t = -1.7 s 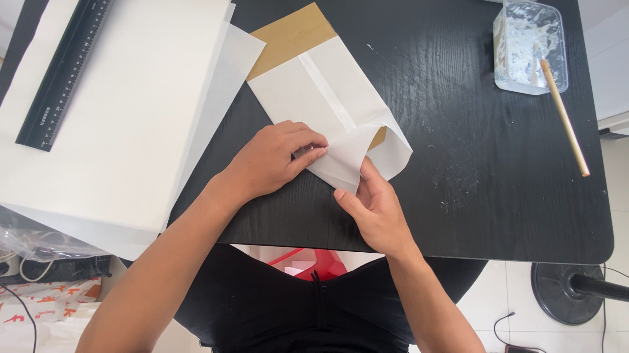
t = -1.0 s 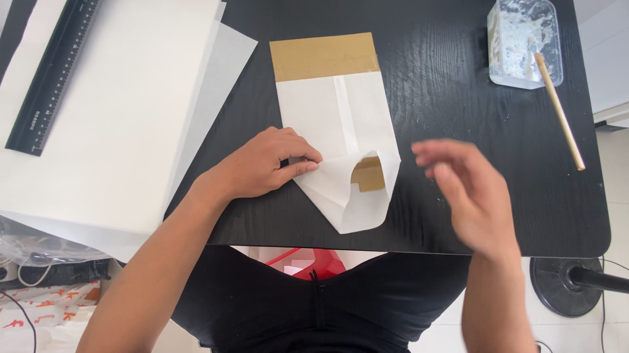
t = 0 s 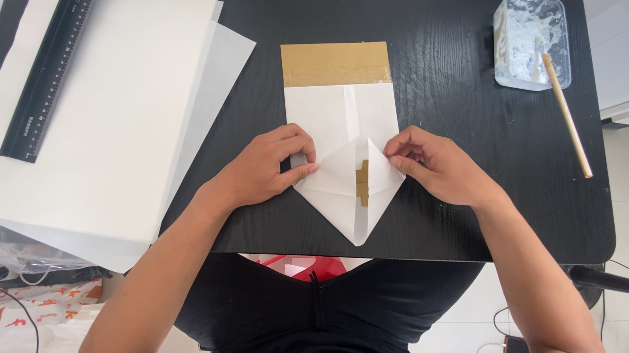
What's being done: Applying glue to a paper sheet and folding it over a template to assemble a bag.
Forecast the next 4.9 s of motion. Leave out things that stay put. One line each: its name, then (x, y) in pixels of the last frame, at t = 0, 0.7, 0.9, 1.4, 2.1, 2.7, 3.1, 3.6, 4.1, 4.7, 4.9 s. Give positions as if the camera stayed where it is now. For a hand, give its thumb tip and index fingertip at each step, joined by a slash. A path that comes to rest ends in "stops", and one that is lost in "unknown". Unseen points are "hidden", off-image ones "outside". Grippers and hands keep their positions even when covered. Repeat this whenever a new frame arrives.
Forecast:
white paper bag on brown cardboard template: (343, 135) (341, 109) (341, 105) (344, 101) (347, 99) (346, 99) (347, 101) (345, 98) (346, 98) (343, 97) (340, 97)
left hand: (316, 166)/(312, 165) (317, 138)/(317, 143) (319, 135)/(321, 139) (319, 128)/(321, 128) (318, 128)/(316, 133) stops
right hand: (394, 157)/(384, 150) (395, 133)/(392, 127) (403, 128)/(400, 124) (414, 142)/(405, 136) (406, 170)/(397, 154) (388, 208)/(369, 207) (356, 196)/(345, 190) (321, 214)/(329, 174) (354, 235)/(364, 198) (417, 155)/(412, 130) (397, 122)/(389, 101)

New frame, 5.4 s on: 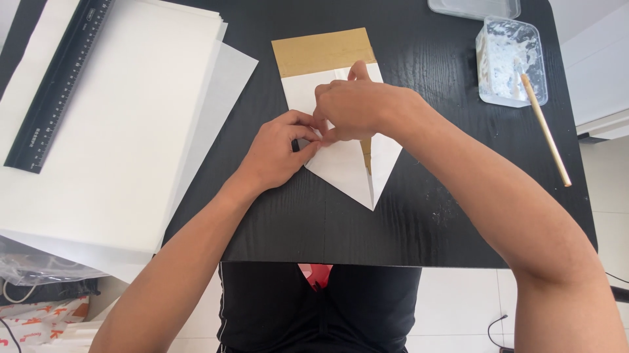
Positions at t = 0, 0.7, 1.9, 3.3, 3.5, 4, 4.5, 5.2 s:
white paper bag on brown cardboard template: (339, 113) (339, 113) (342, 112) (348, 122) (348, 122) (348, 123) (348, 121) (347, 118)
left hand: (318, 142)/(322, 145) (318, 142)/(320, 148) (319, 142)/(319, 145) (374, 121)/(370, 115) (372, 115)/(365, 110) (372, 125)/(364, 110) (361, 100)/(371, 111) (360, 111)/(367, 110)
right hand: (322, 138)/(332, 140) (346, 99)/(356, 103) (382, 132)/(379, 130) (392, 143)/(390, 144) (392, 143)/(391, 145) (394, 144)/(389, 143) (395, 140)/(386, 139) (393, 139)/(386, 131)

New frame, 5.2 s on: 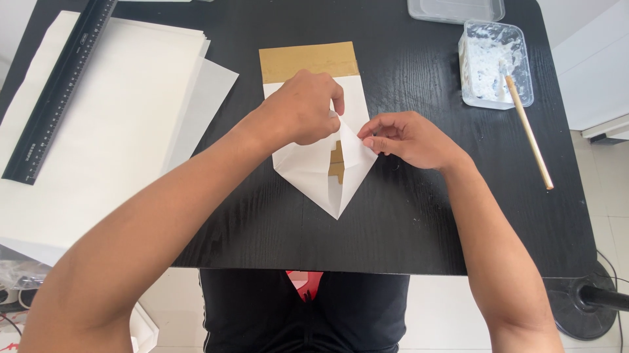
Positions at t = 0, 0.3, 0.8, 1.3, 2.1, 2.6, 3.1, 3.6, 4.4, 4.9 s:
left hand: (329, 118)/(338, 117) (334, 116)/(339, 112) (338, 113)/(336, 110) (339, 119)/(338, 111) (334, 117)/(337, 115) (335, 112)/(336, 111) (335, 111)/(335, 110) (333, 108)/(332, 105) (291, 132)/(298, 123) (286, 143)/(290, 143)
right hand: (364, 144)/(359, 137) (354, 125)/(349, 117) (341, 121)/(336, 117) (343, 118)/(339, 112) (348, 118)/(346, 110) (343, 118)/(340, 113) (341, 119)/(338, 116) (337, 119)/(335, 116) (335, 115)/(330, 112) (357, 141)/(354, 136)

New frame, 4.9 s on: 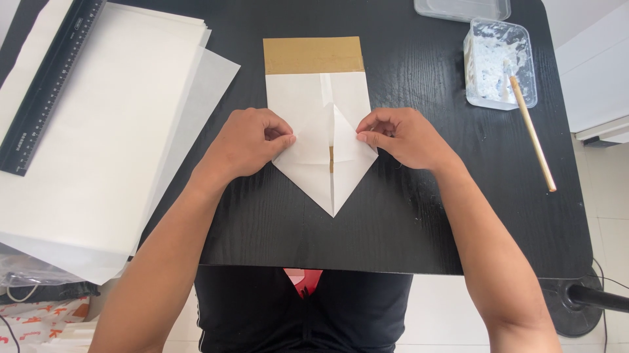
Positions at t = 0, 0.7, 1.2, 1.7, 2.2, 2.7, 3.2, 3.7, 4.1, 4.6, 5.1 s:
white paper bag on brown cardboard template: (320, 120) (321, 123) (323, 123) (321, 120) (317, 114) (316, 112) (315, 107) (316, 107) (316, 110) stops
left hand: (290, 138)/(294, 138) (352, 106)/(334, 101) (353, 140)/(348, 125) (339, 118)/(336, 107) (334, 113)/(332, 91) (276, 127)/(278, 123) (280, 133)/(284, 128) (283, 130)/(286, 126) (282, 133)/(284, 130) (277, 140)/(280, 139) (278, 139)/(280, 140)
right hand: (362, 138)/(359, 133) (365, 142)/(366, 148) (367, 146)/(368, 149) (368, 145)/(368, 150) (365, 145)/(364, 148) (361, 143)/(360, 136) (362, 135)/(361, 130) (360, 130)/(357, 126) (349, 97)/(348, 82) (291, 135)/(291, 131) (303, 121)/(304, 118)

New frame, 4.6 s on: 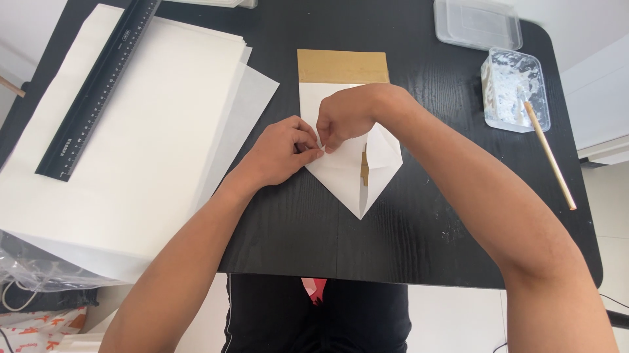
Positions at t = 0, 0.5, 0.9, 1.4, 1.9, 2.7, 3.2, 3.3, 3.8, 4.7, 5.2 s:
left hand: (316, 154)/(317, 153) (316, 154)/(317, 155) (321, 151)/(317, 157) (320, 151)/(316, 159) (318, 153)/(318, 154) (319, 153)/(319, 155) (324, 152)/(323, 149) (326, 152)/(325, 147) (325, 155)/(325, 148) (333, 164)/(332, 146) (336, 140)/(340, 137)
right hand: (329, 151)/(327, 147) (343, 138)/(342, 135) (351, 132)/(363, 126) (371, 101)/(368, 112) (388, 161)/(387, 155) (373, 123)/(372, 121) (387, 151)/(382, 142) (385, 153)/(381, 144) (384, 152)/(383, 138) (385, 151)/(384, 144) (382, 147)/(383, 141)

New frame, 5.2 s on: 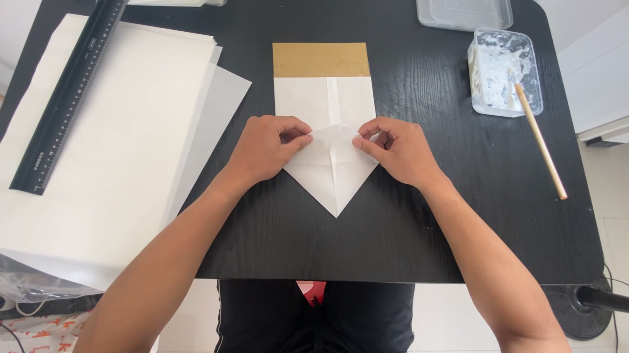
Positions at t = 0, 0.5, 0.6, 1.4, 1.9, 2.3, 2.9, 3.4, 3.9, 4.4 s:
left hand: (308, 139)/(313, 135) (309, 139)/(315, 133) (309, 139)/(316, 132) (346, 139)/(352, 132) (350, 135)/(354, 130) (343, 132)/(348, 130) (349, 133)/(358, 130) (304, 137)/(314, 125) (304, 138)/(314, 132) (306, 142)/(316, 142)
right hand: (358, 142)/(360, 136) (359, 140)/(358, 135) (359, 139)/(358, 135) (361, 142)/(357, 135) (363, 145)/(364, 122) (362, 144)/(364, 122) (363, 145)/(363, 124) (361, 144)/(355, 133) (359, 139)/(353, 133) (361, 143)/(350, 140)

